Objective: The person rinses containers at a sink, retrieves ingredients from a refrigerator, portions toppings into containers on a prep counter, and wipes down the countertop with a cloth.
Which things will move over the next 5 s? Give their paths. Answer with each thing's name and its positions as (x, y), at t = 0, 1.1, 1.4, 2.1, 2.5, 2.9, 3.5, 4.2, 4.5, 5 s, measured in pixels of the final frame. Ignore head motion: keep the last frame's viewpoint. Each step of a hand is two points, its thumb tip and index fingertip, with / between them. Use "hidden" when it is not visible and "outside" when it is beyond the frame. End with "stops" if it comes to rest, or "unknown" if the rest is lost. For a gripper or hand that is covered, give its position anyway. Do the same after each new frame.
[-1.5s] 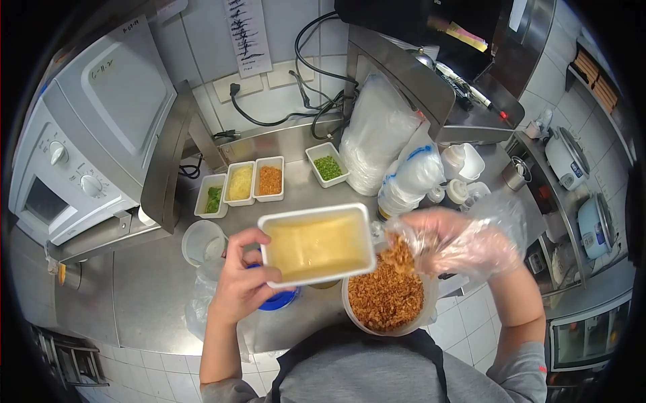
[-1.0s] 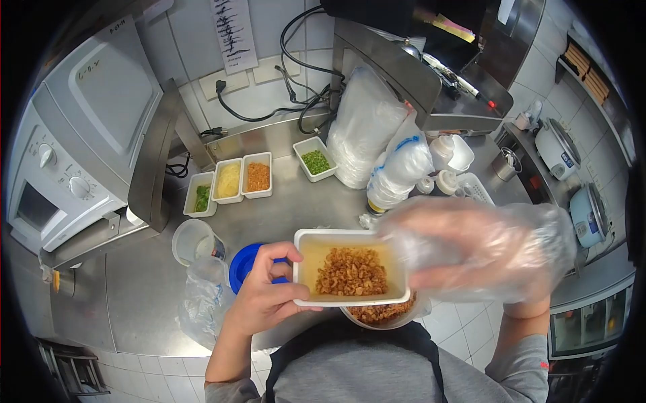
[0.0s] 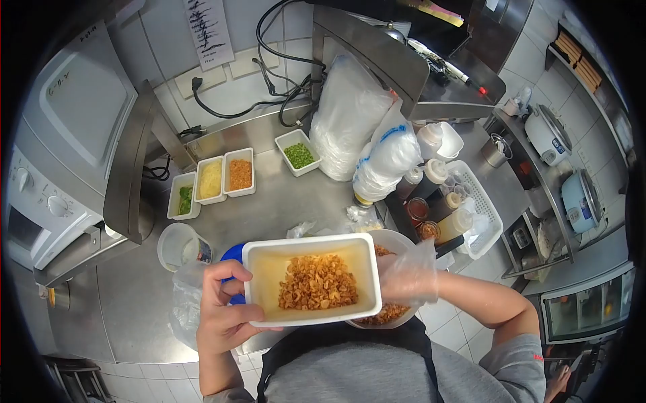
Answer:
white rectangular topping container: (312, 280) (309, 278) (272, 301) (286, 390) (306, 395) (309, 402) outside (320, 356) (314, 347) (242, 384)
left hand: (285, 325)/(265, 315) (284, 322)/(271, 312) (262, 348)/(248, 337) outside outside outside outside (331, 392)/(315, 393) (319, 390)/(301, 391) outside
right hand: (368, 296)/(356, 280) (424, 288)/(402, 251) (349, 319)/(319, 301) (328, 334)/(303, 334) (310, 371)/(283, 384) (348, 366)/(289, 369) (345, 320)/(321, 312) (335, 362)/(300, 367) (347, 348)/(298, 342) (344, 327)/(308, 331)

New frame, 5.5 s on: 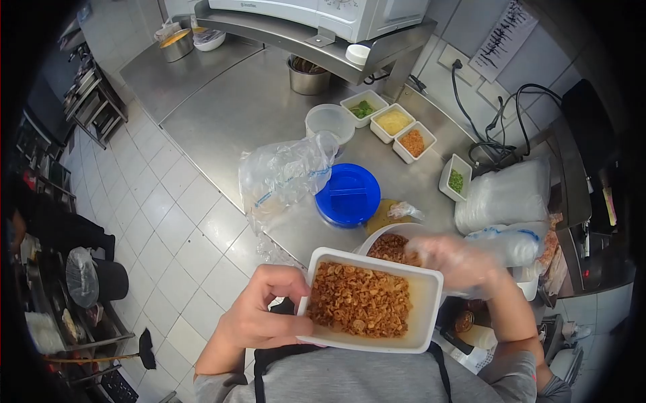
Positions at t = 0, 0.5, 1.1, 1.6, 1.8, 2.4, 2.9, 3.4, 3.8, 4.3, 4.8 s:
white rectangular topping container: (370, 300) (382, 287) (359, 284) (351, 285) (369, 283) (379, 277) (376, 268) (381, 182) (419, 177) (441, 157) (441, 157)
left hand: (316, 337)/(312, 326) (360, 324)/(361, 314) (320, 321)/(313, 314) (313, 322)/(305, 315) (328, 321)/(322, 312) (356, 314)/(352, 303) (350, 301)/(347, 292) (358, 211)/(345, 200) (419, 200)/(412, 194) (455, 190)/(459, 179) (403, 255)/(415, 249)
right hand: (415, 286)/(407, 265) (428, 310)/(408, 286) (424, 281)/(414, 251) (388, 299)/(371, 270) (448, 278)/(431, 259) (445, 290)/(421, 274) (445, 277)/(421, 269) (469, 265)/(457, 262) (414, 283)/(403, 268) (450, 275)/(447, 246) (502, 299)/(500, 270)

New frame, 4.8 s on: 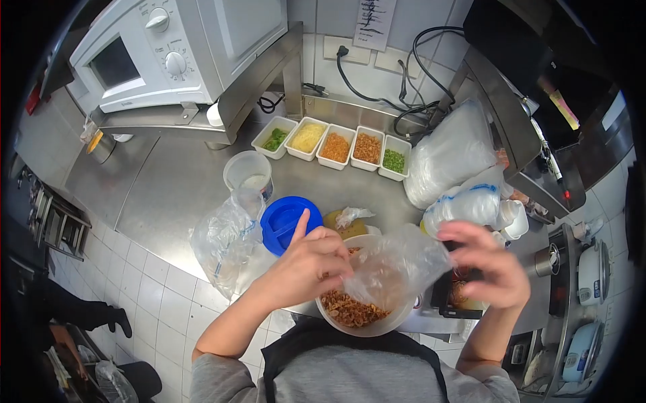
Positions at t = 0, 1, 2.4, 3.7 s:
round plastic tub of fried flakes: (363, 292) (363, 292) (342, 291) outside
round blue lid: (291, 226) (379, 281) (367, 298) outside
left hand: (340, 281)/(347, 272) (372, 342)/(403, 279) (340, 277)/(346, 249) (496, 402)/(498, 393)
right hand: (455, 292)/(438, 266) (435, 273)/(432, 230) (353, 347)/(404, 287) outside

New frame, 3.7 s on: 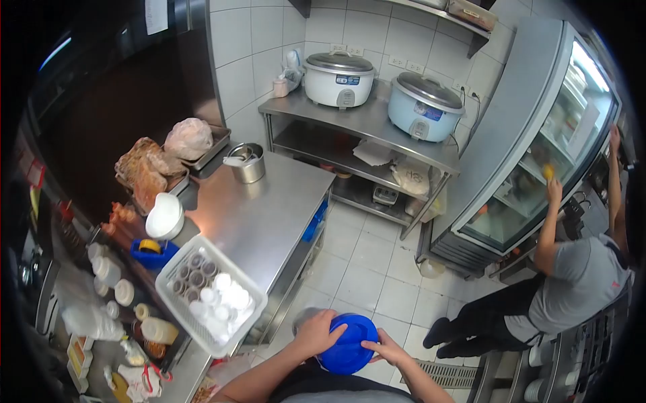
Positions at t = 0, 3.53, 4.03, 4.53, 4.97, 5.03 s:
left hand: (345, 327)/(336, 316) (315, 351)/(310, 349) outside outside (110, 396)/(99, 389) (108, 392)/(100, 386)
right hand: (362, 344)/(368, 335) (319, 179)/(320, 167) (169, 185)/(174, 162) (172, 399)/(169, 399) (113, 388)/(101, 379) (112, 385)/(102, 377)

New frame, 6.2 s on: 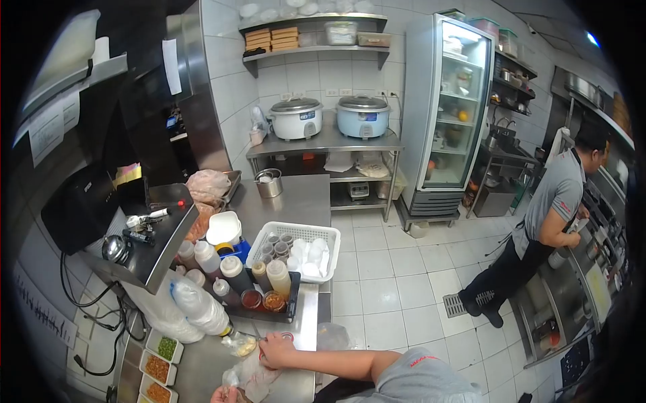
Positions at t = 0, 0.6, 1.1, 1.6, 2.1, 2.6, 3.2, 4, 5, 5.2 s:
red-handled scissors: (264, 341) (269, 339) (283, 338) (265, 402) (252, 393) (249, 385) (265, 371) (256, 364) stops
small clear plastic packet: (231, 378) (218, 385) (217, 384) (226, 381) (220, 381) (226, 376) (184, 383) (151, 368) (147, 369) (143, 371)
left hand: (233, 387)/(234, 389) (217, 398)/(221, 399) (210, 399)/(213, 396) (216, 391)/(216, 390) (217, 388)/(220, 387) (226, 388)/(229, 386) (174, 382)/(178, 382) (145, 366)/(142, 365) (144, 372)/(141, 370) (144, 375)/(139, 372)
right hand: (264, 363)/(262, 346) (275, 350)/(279, 342) (283, 355)/(272, 329) outside outside/(251, 402) (250, 398)/(250, 393) (266, 375)/(254, 358) (269, 366)/(246, 355) (272, 367)/(250, 356) (267, 365)/(253, 358)

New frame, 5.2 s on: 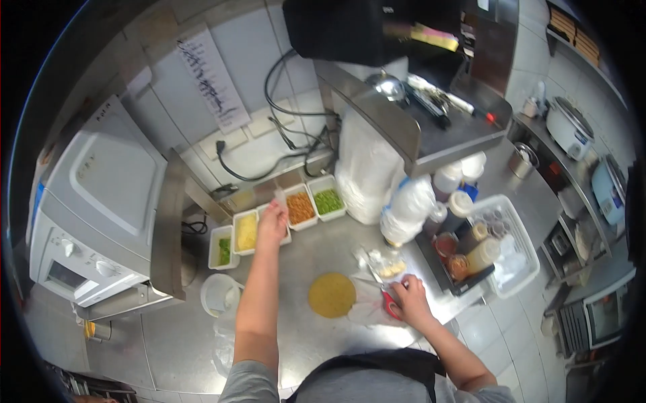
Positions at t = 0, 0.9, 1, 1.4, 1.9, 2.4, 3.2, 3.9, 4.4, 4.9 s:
round yellow lid: (332, 295) (332, 295) (332, 295) (332, 295) (332, 295) (331, 287) (217, 284) (196, 300) stops
small clear plastic packet: (280, 197) (470, 332) (475, 332) (441, 335) hidden hidden hidden hidden hidden hidden
large clear plastic bag with blue print: (224, 343) (224, 343) (224, 343) (224, 343) (224, 343) (224, 343) (224, 343) (328, 375) (500, 307) (436, 337)
left hand: (280, 204)/(277, 198) (442, 351)/(444, 344) (439, 346)/(439, 339) (428, 346)/(428, 339) (428, 349)/(432, 343) (355, 297)/(320, 272) (234, 289)/(205, 273) (361, 383)/(360, 373) (435, 347)/(428, 340) (437, 351)/(431, 332)
right hand: (393, 306)/(392, 290) (473, 335)/(472, 331) (476, 336)/(475, 332) (442, 334)/(441, 332) (441, 342)/(443, 331) (375, 312)/(374, 293) (378, 313)/(376, 297) (351, 396)/(336, 371) (502, 316)/(507, 309) (435, 347)/(433, 340)

